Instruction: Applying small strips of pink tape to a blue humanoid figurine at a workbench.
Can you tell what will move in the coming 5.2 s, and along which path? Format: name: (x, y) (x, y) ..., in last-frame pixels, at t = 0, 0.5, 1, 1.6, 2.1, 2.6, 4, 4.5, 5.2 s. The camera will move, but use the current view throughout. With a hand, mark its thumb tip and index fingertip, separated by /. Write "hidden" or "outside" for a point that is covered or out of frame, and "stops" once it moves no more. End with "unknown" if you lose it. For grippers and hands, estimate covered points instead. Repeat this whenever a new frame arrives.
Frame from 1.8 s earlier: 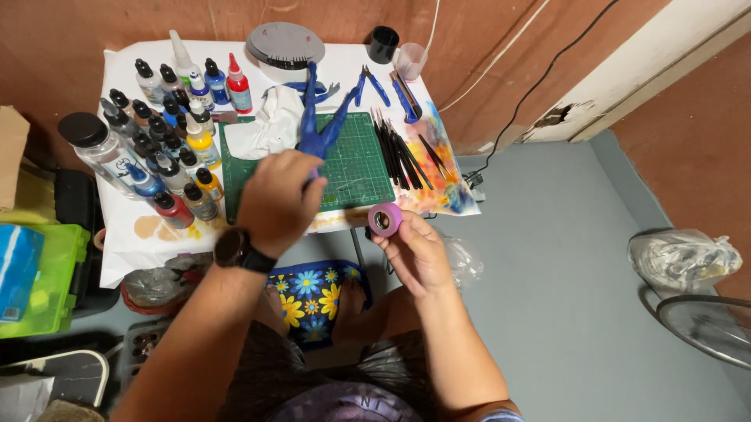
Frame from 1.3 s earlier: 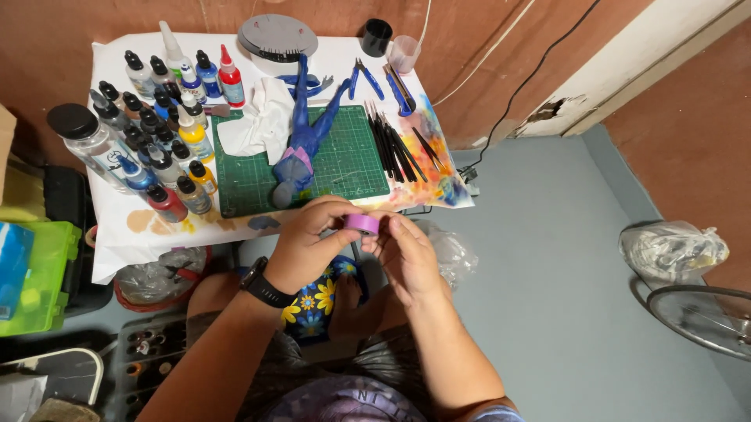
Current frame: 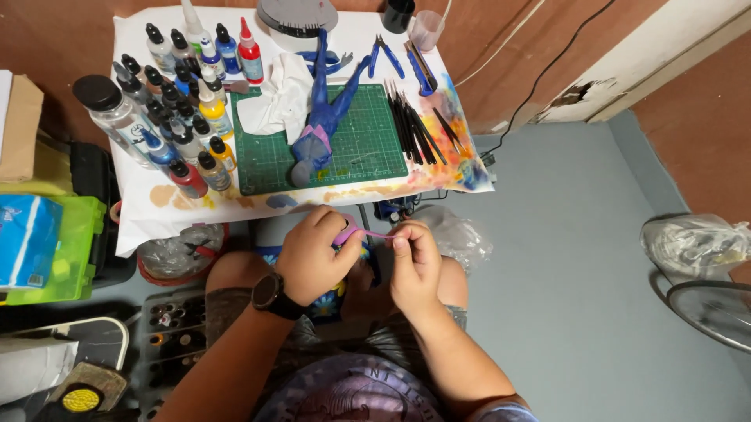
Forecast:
blue humanoid figurine: (320, 118) (320, 118) (320, 118) (320, 118) (330, 94) (329, 109) (419, 288) (428, 293) (428, 292)
pink tape roll: (345, 232) (364, 253) (359, 264) (391, 202) (380, 165) stops
small strip of pink tape: hidden hidden hidden hidden (411, 293) (404, 292) (450, 334) (444, 335) (432, 316)
left hand: (360, 232)/(341, 238) (358, 258)/(348, 260) (350, 262)/(339, 265) (392, 207)/(383, 199) (355, 120)/(332, 118) (339, 121)/(319, 133) (400, 286)/(400, 234) (408, 288)/(414, 237) (410, 285)/(412, 237)
right hand: (399, 233)/(394, 240) (377, 251)/(390, 218) (362, 264)/(360, 263) (408, 288)/(400, 283) (408, 297)/(415, 267) (404, 288)/(404, 286) (454, 327)/(457, 311) (447, 320)/(451, 312) (439, 301)/(446, 295)

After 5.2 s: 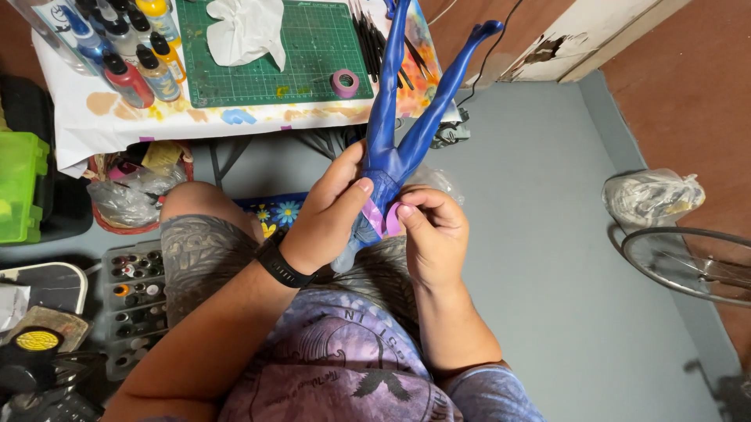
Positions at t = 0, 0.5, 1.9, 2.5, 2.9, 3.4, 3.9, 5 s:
small strip of pink tape: (394, 218) (407, 217) (417, 220) (417, 214) (414, 212) (409, 208) (405, 210) (411, 207)
left hand: (368, 175)/(372, 132) (363, 170)/(365, 132) (382, 222)/(375, 140) (402, 227)/(383, 136) (405, 226)/(383, 135) (397, 223)/(380, 138) (392, 222)/(376, 140) (384, 208)/(372, 137)
right hand: (401, 204)/(408, 197) (415, 200)/(417, 195) (428, 203)/(426, 200) (423, 201)/(427, 199) (421, 199)/(423, 197) (416, 199)/(420, 195) (409, 201)/(418, 196) (414, 197)/(420, 191)

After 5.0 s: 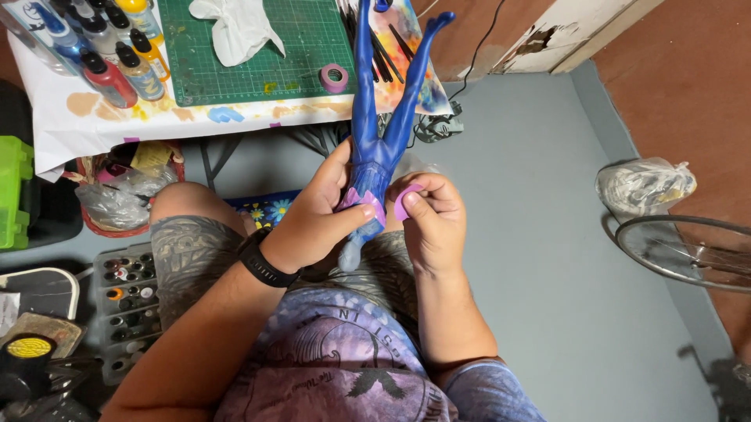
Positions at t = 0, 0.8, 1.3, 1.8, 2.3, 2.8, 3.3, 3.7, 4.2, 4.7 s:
blue humanoid figurine: (372, 164) (344, 140) (345, 139) (342, 142) (344, 144) (349, 148) (363, 168) (367, 179) (373, 184) (368, 186)
small strip of pink tape: (402, 203) (392, 214) (391, 214) (389, 217) (387, 219) (390, 226) (404, 211) (404, 205) stops
left hand: (375, 205)/(362, 133) (358, 179)/(336, 132) (359, 178)/(338, 133) (357, 176)/(324, 125) (360, 181)/(327, 126) (348, 179)/(358, 153) (372, 213)/(357, 140) (368, 224)/(366, 152) (366, 226)/(376, 164) (351, 212)/(384, 182)
right hand: (405, 192)/(411, 187) (388, 214)/(407, 201) (392, 211)/(411, 199) (394, 208)/(400, 201) (393, 208)/(398, 203) (396, 210)/(401, 204) (410, 201)/(413, 195) (413, 189)/(417, 186) (404, 190)/(406, 189) (405, 188)/(407, 185)

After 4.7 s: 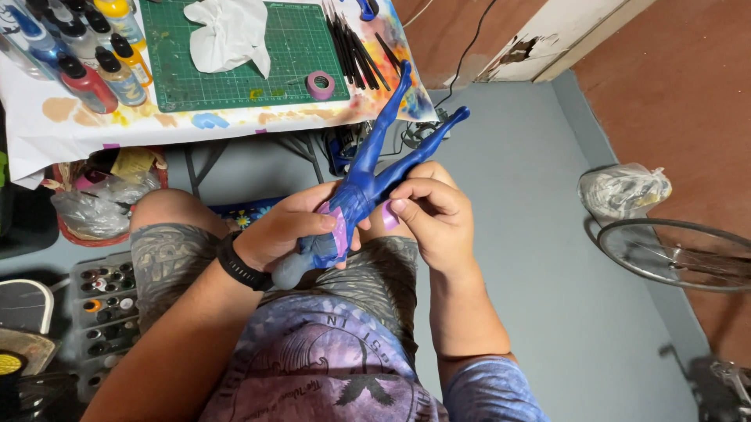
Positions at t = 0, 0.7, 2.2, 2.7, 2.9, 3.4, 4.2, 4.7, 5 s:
blue humanoid figurine: (356, 197) (360, 203) (357, 207) stops
small strip of pink tape: (390, 216) (392, 216) (377, 215) (378, 214) (377, 214) (375, 213) (378, 219) (373, 209) (368, 207)
left hand: (339, 224)/(372, 192) (350, 241)/(360, 179) (352, 246)/(361, 186) (350, 248)/(365, 189) (349, 248)/(365, 190) (352, 249)/(366, 189) (356, 252)/(367, 192) (352, 247)/(365, 194) (347, 243)/(366, 194)
right hand: (392, 199)/(394, 197) (394, 202)/(396, 197) (377, 200)/(380, 199) (377, 199)/(381, 198) (376, 199)/(380, 198) (374, 204)/(380, 196) (376, 190)/(402, 170) (371, 228)/(389, 176) (385, 210)/(388, 179)

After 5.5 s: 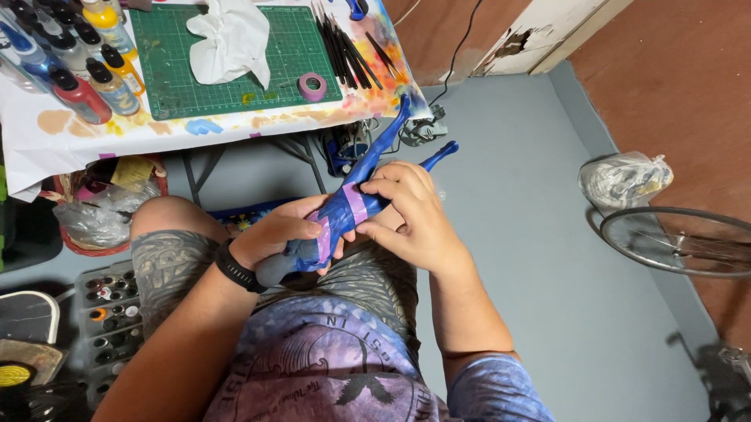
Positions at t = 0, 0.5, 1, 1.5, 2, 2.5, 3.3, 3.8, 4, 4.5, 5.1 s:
blue humanoid figurine: (349, 206) (327, 189) (332, 189) (336, 204) (333, 197) (326, 182) (236, 180) (246, 184) (252, 187) (250, 183) (272, 213)
pink tape roll: (311, 87) (311, 87) (311, 87) (311, 87) (311, 87) (311, 87) (311, 87) (311, 81) (313, 79) (312, 79) (323, 175)
small strip of pink tape: (356, 203) (335, 179) (341, 177) (348, 195) (342, 196) (342, 182) (255, 191) (241, 195) (247, 198) (248, 198) (257, 220)
left hand: (326, 230)/(358, 205) (314, 222)/(338, 183) (331, 227)/(339, 179) (338, 241)/(334, 177) (340, 237)/(332, 177) (290, 219)/(299, 192) (250, 172)/(250, 171) (275, 194)/(258, 179) (279, 198)/(263, 180) (275, 196)/(234, 160) (303, 233)/(293, 210)
right hand: (354, 225)/(364, 186) (370, 240)/(372, 220) (404, 293)/(412, 261) (370, 212)/(362, 180) (350, 172)/(343, 181) (355, 191)/(349, 187) (326, 108)/(328, 91) (315, 97)/(315, 82) (319, 96)/(318, 83) (319, 93)/(318, 81) (348, 174)/(330, 179)

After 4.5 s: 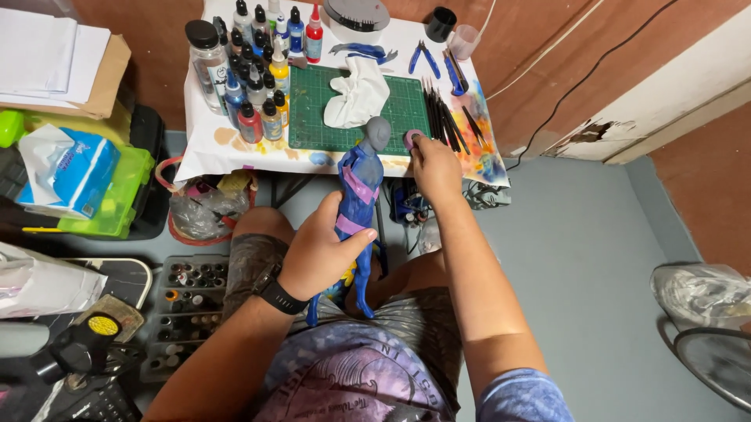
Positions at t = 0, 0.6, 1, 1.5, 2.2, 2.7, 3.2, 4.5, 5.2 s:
blue humanoid figurine: (356, 215) (374, 243) (376, 250) (377, 242) (379, 247) (380, 245) (390, 249) (362, 251) (370, 251)
pink tape roll: (413, 140) (417, 221) (408, 234) (413, 242) (411, 241) (408, 241) (428, 244) (480, 265) (470, 245)
small strip of pink tape: (351, 226) (361, 246) (361, 252) (362, 243) (365, 252) (367, 250) (379, 256) (347, 257) (368, 246)
left hand: (375, 230)/(346, 193) (395, 265)/(391, 244) (390, 277)/(397, 245) (387, 260)/(390, 244) (392, 276)/(398, 240) (396, 267)/(392, 249) (409, 268)/(403, 249) (367, 275)/(376, 233) (373, 266)/(385, 243)
right hand: (414, 151)/(415, 142) (434, 225)/(419, 225) (428, 223)/(409, 235) (415, 242)/(412, 225) (402, 258)/(410, 247) (415, 242)/(422, 243) (455, 235)/(455, 241) (503, 257)/(511, 265) (494, 232)/(502, 238)

